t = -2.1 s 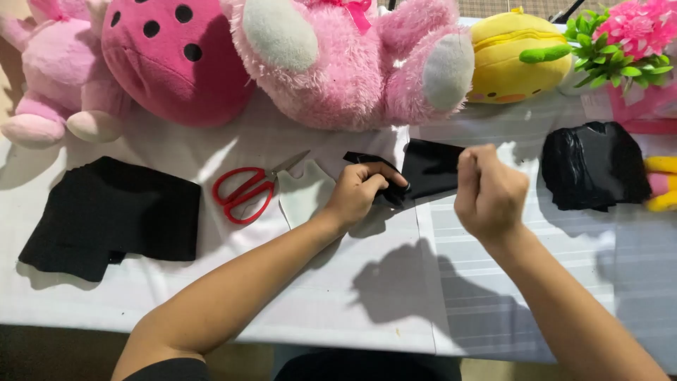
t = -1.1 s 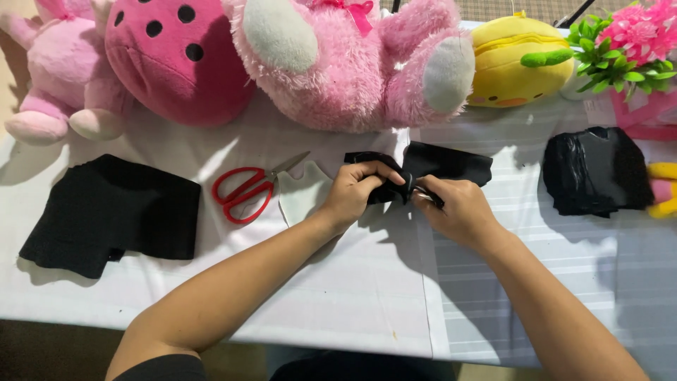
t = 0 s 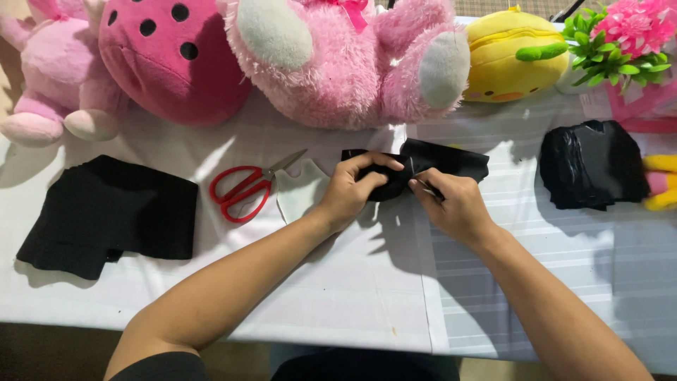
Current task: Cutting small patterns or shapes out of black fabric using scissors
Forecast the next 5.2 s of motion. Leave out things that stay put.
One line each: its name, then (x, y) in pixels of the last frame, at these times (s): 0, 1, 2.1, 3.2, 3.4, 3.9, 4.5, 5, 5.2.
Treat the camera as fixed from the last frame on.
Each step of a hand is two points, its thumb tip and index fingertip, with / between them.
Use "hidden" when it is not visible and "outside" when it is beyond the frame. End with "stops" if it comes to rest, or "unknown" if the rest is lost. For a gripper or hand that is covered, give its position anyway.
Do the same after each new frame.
small black thread snips: (431, 189) (434, 187) (450, 185) (428, 193) (425, 192) (455, 189) (424, 197) (440, 182) (438, 183)
right hand: (417, 181)/(418, 187) (422, 182)/(424, 172) (450, 189)/(449, 172) (417, 202)/(421, 178) (419, 198)/(420, 183) (446, 189)/(456, 191) (417, 209)/(415, 181) (428, 170)/(429, 167) (429, 173)/(433, 152)

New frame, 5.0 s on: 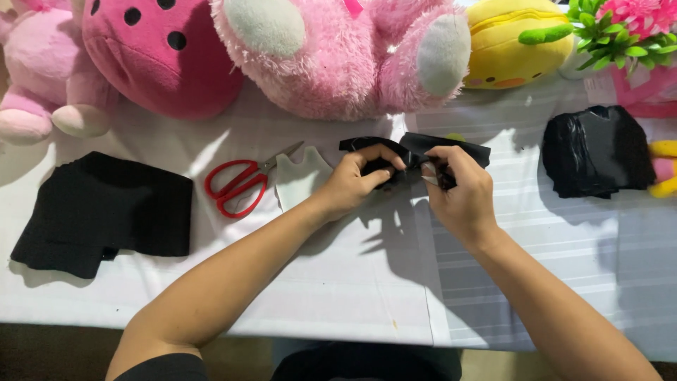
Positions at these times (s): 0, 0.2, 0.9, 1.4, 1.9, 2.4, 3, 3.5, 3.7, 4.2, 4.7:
small black thread snips: (440, 174) (438, 175) (438, 176) (432, 177) (426, 171) (424, 181) (439, 176) (435, 175) (434, 179) (459, 173) (451, 166)
left hand: (390, 171)/(402, 162) (385, 167)/(400, 172) (380, 153)/(395, 145) (386, 161)/(401, 151) (388, 160)/(397, 148) (383, 166)/(399, 156) (392, 171)/(402, 163) (385, 166)/(402, 162) (382, 168)/(399, 168) (379, 173)/(397, 177) (381, 162)/(398, 154)
right hand: (428, 162)/(428, 158) (429, 165)/(433, 143) (421, 166)/(421, 160) (424, 179)/(420, 162) (433, 168)/(413, 164) (408, 178)/(412, 156) (427, 166)/(425, 160) (424, 171)/(426, 165) (421, 173)/(422, 163) (483, 187)/(485, 196) (433, 157)/(440, 170)

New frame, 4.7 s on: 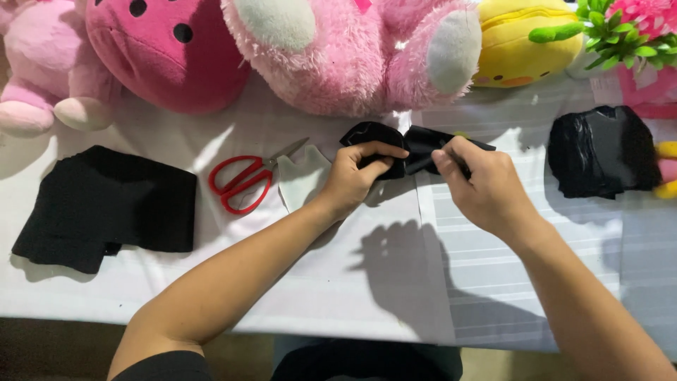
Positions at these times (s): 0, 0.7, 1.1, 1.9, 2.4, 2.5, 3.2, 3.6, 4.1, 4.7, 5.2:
small black thread snips: (458, 164) (433, 157) (447, 165) (442, 167) (441, 167) (441, 167) (439, 167) (440, 165) (446, 162) (416, 179) (411, 189)
left hand: (388, 160)/(405, 151) (391, 159)/(403, 150) (397, 165)/(415, 152) (402, 164)/(394, 160) (393, 158)/(407, 150) (393, 156)/(402, 142) (383, 149)/(398, 141) (384, 151)/(391, 142) (389, 152)/(393, 137) (383, 149)/(389, 138) (387, 143)/(390, 127)
right hand: (440, 155)/(447, 168) (438, 157)/(421, 156) (457, 147)/(435, 140) (452, 151)/(427, 143) (448, 152)/(424, 145) (448, 152)/(424, 145) (445, 153)/(423, 146) (448, 153)/(426, 147) (452, 148)/(430, 140) (423, 168)/(398, 166) (416, 175)/(397, 171)

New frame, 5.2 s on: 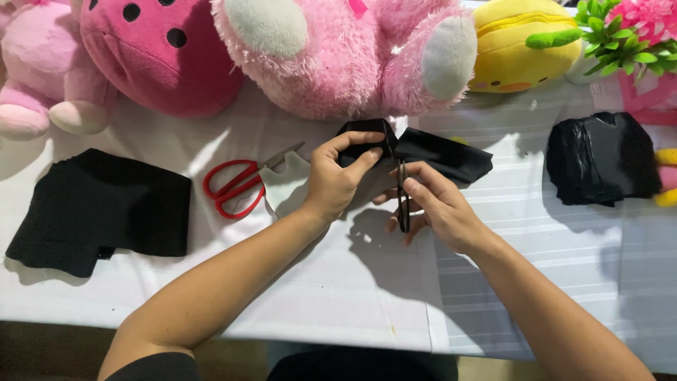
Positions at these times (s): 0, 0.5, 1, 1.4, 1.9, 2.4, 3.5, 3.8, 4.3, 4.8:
small black fabric piece: (366, 143) (369, 150) (371, 151) (372, 152) (372, 152) (374, 153) (374, 153) (374, 154) stops
left hand: (379, 148)/(381, 132) (390, 158)/(389, 137) (393, 162)/(394, 137) (393, 165)/(396, 139) (394, 166)/(396, 139) (395, 170)/(397, 142) (395, 172)/(399, 142) (397, 173)/(399, 144) (396, 173)/(400, 138) (394, 169)/(398, 146)

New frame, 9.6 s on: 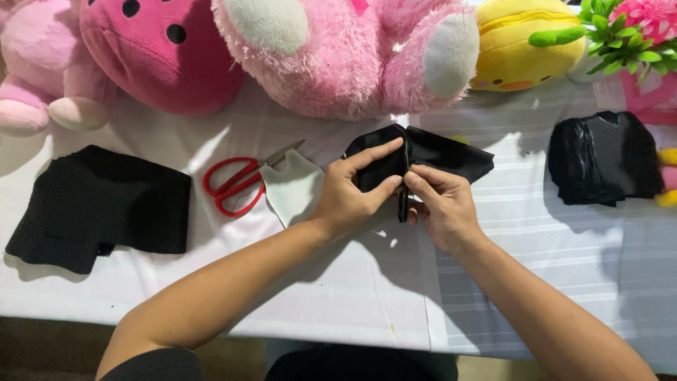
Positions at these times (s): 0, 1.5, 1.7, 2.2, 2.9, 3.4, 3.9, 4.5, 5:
small black fabric piece: (378, 162) (380, 164) (380, 164) (380, 165) (386, 171) (388, 174) (390, 179) (390, 188) (392, 198)
small black thread snips: (404, 186) (405, 187) (405, 188) (405, 188) (434, 184) (453, 182) (445, 191) stops
left hand: (394, 176)/(398, 139) (400, 180)/(403, 145) (398, 180)/(402, 144) (400, 182)/(403, 145) (395, 164)/(402, 138) (388, 165)/(381, 125) (407, 172)/(405, 150) (404, 191)/(394, 184) (406, 199)/(402, 186)
right hand: (409, 176)/(399, 172) (413, 176)/(401, 169) (412, 176)/(400, 169) (411, 176)/(401, 170) (410, 175)/(409, 174) (434, 167)/(425, 176) (428, 176)/(421, 185) (423, 177)/(417, 185) (431, 176)/(419, 185)

